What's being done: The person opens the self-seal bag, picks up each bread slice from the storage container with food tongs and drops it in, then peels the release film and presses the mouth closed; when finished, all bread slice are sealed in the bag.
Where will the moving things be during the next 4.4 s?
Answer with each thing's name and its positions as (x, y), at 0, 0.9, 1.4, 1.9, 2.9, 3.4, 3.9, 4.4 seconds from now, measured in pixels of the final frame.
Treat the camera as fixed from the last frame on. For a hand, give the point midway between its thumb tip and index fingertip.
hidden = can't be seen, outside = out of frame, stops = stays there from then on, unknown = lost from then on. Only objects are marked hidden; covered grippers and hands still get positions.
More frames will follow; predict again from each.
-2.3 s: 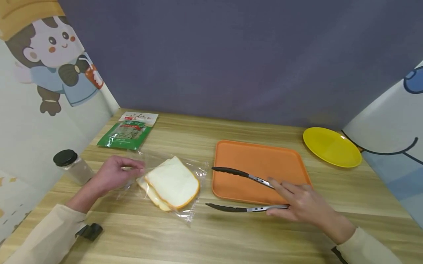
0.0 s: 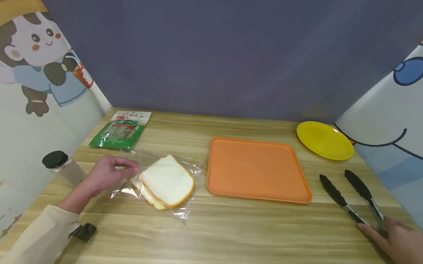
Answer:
clear self-seal bag with bread slices: (163, 183) (163, 184) (163, 184) (163, 184) (167, 185) (179, 190) (196, 186) (211, 174)
left hand: (137, 170) (136, 175) (162, 160) (186, 155) (189, 151) (172, 142) (161, 151) (156, 150)
right hand: (381, 233) (257, 224) (207, 226) (192, 221) (197, 214) (228, 186) (250, 167) (281, 152)

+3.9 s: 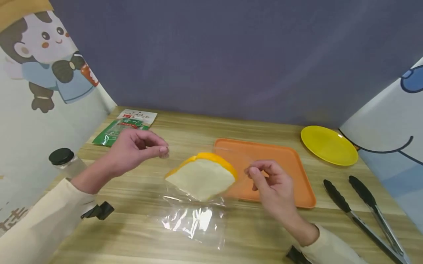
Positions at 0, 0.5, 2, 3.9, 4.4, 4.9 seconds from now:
clear self-seal bag with bread slices: (200, 186) (218, 175) (203, 213) (214, 214) stops
thin clear release film strip: hidden hidden (222, 138) (226, 155) (227, 150) (229, 148)
left hand: (166, 151) (164, 149) (134, 158) (199, 176) (201, 180) (202, 183)
right hand: (255, 169) (288, 154) (316, 173) (213, 184) unknown

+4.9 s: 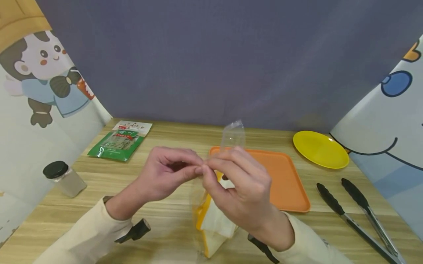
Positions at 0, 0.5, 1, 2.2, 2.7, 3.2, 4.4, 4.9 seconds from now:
clear self-seal bag with bread slices: (216, 204) (218, 195) (212, 193) (206, 191) (206, 191) (208, 191) (206, 192) (210, 190)
thin clear release film strip: (225, 142) (231, 144) (258, 143) (330, 164) (314, 214) (254, 235) (252, 245) (252, 245)
left hand: (204, 172) (191, 161) (177, 151) (176, 150) (175, 150) (176, 151) (174, 155) (165, 147)
right hand: (209, 172) (250, 155) (316, 143) (400, 167) (350, 200) (291, 221) (234, 139) (253, 152)

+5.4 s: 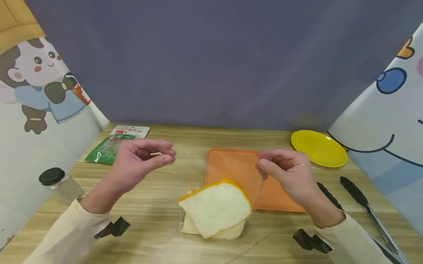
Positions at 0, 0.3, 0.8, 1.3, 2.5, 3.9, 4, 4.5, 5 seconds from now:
clear self-seal bag with bread slices: (215, 194) (219, 194) (221, 187) (223, 188) (223, 190) (222, 187) (221, 188) (221, 186) (219, 191)
left hand: (170, 154) (172, 153) (174, 155) (173, 158) (173, 162) (177, 160) (177, 160) (183, 162) (185, 166)
right hand: (262, 162) (269, 162) (275, 157) (282, 168) (284, 167) (281, 170) (281, 164) (251, 139) (196, 170)

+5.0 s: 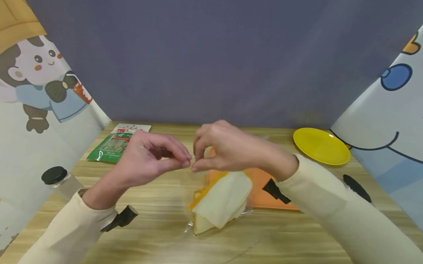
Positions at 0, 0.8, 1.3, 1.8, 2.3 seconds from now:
clear self-seal bag with bread slices: (221, 191) (203, 188) (186, 186) (171, 176) hidden
left hand: (187, 165) (153, 165) (127, 160) (112, 137) unknown
right hand: (197, 169) (235, 168) (233, 165) (212, 148) unknown

